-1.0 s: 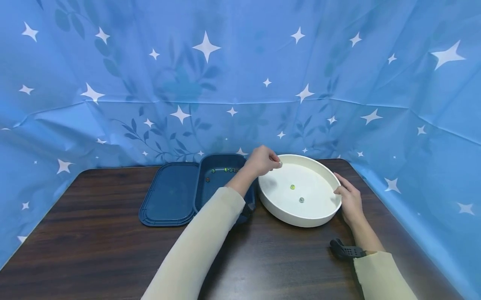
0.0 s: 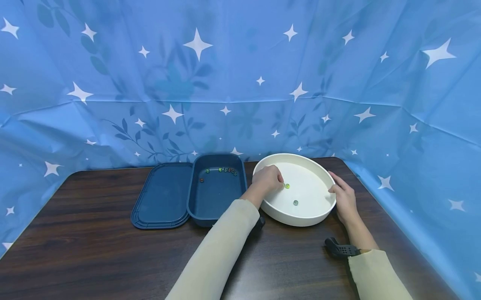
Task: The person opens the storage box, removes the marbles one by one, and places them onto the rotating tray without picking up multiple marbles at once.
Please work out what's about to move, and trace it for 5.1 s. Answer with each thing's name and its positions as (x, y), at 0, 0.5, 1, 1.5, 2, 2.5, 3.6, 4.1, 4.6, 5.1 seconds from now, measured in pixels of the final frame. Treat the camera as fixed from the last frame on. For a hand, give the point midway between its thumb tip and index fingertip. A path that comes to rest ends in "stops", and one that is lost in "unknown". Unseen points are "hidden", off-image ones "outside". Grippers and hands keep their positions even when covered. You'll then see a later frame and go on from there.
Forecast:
clear green glass marble: (283, 186) (283, 187) (300, 209) stops
clear green glass marble: hidden hidden hidden hidden hidden (236, 174) (245, 157) (271, 165) (287, 183) (285, 190)
left hand: (286, 186) (286, 181) (263, 158) (238, 161) (239, 171) (239, 174) (248, 157) (275, 167) (290, 183) (288, 190)

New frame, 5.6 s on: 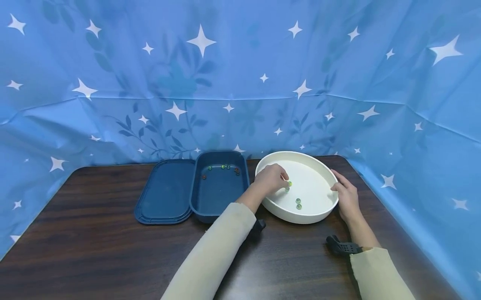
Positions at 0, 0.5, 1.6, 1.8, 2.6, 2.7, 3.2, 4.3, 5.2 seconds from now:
brown glass marble: hidden hidden (239, 170) (239, 171) (240, 163) (242, 160) (264, 159) (286, 188) (282, 190)
left hand: (292, 183) (272, 157) (243, 170) (243, 172) (243, 163) (245, 160) (268, 161) (288, 188) (273, 159)

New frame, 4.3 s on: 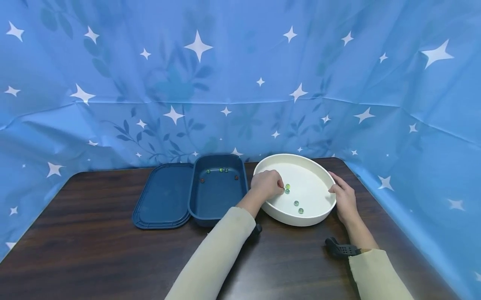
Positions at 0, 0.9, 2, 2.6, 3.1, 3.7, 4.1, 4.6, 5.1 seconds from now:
red glass marble: (236, 178) hidden (237, 179) (238, 176) (241, 157) (273, 167) (281, 180) (280, 186) (279, 186)
left hand: (285, 190) (271, 161) (241, 177) (242, 175) (246, 160) (278, 170) (285, 182) stops

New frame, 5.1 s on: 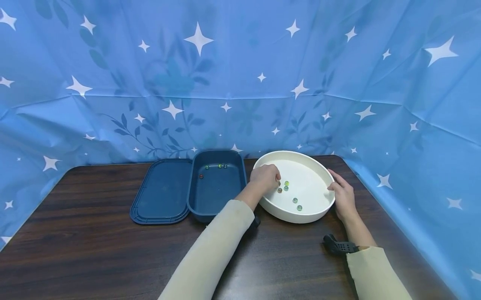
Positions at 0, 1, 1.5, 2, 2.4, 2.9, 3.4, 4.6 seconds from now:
clear green glass marble: hidden hidden hidden hidden hidden hidden (235, 168) (273, 167)
left hand: (283, 183) (241, 154) (231, 160) (231, 165) (236, 167) (238, 170) (240, 168) (278, 169)

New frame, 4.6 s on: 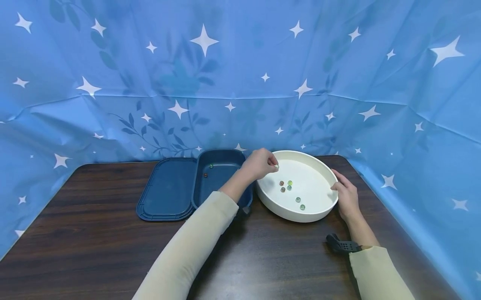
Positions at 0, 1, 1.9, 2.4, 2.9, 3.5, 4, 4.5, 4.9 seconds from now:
clear green glass marble: (277, 167) hidden (280, 185) stops
yellow-green glass marble: hidden (239, 170) (239, 170) (239, 170) (239, 170) (239, 171) (239, 172) (241, 166) (239, 153)
left hand: (281, 169) (282, 186) (281, 168) (253, 151) (242, 161) (242, 170) (243, 172) (244, 166) (242, 154)

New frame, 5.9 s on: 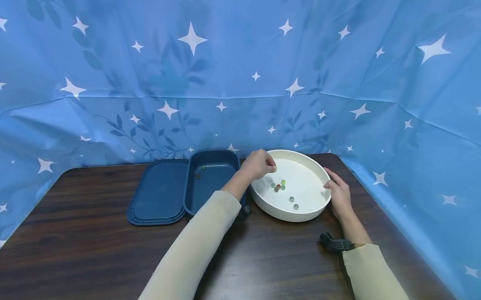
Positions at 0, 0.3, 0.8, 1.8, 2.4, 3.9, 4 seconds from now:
yellow-green glass marble: (275, 168) (276, 174) (274, 180) (279, 183) stops
left hand: (279, 169) (279, 175) (278, 179) (271, 162) (246, 154) (216, 164) (216, 164)

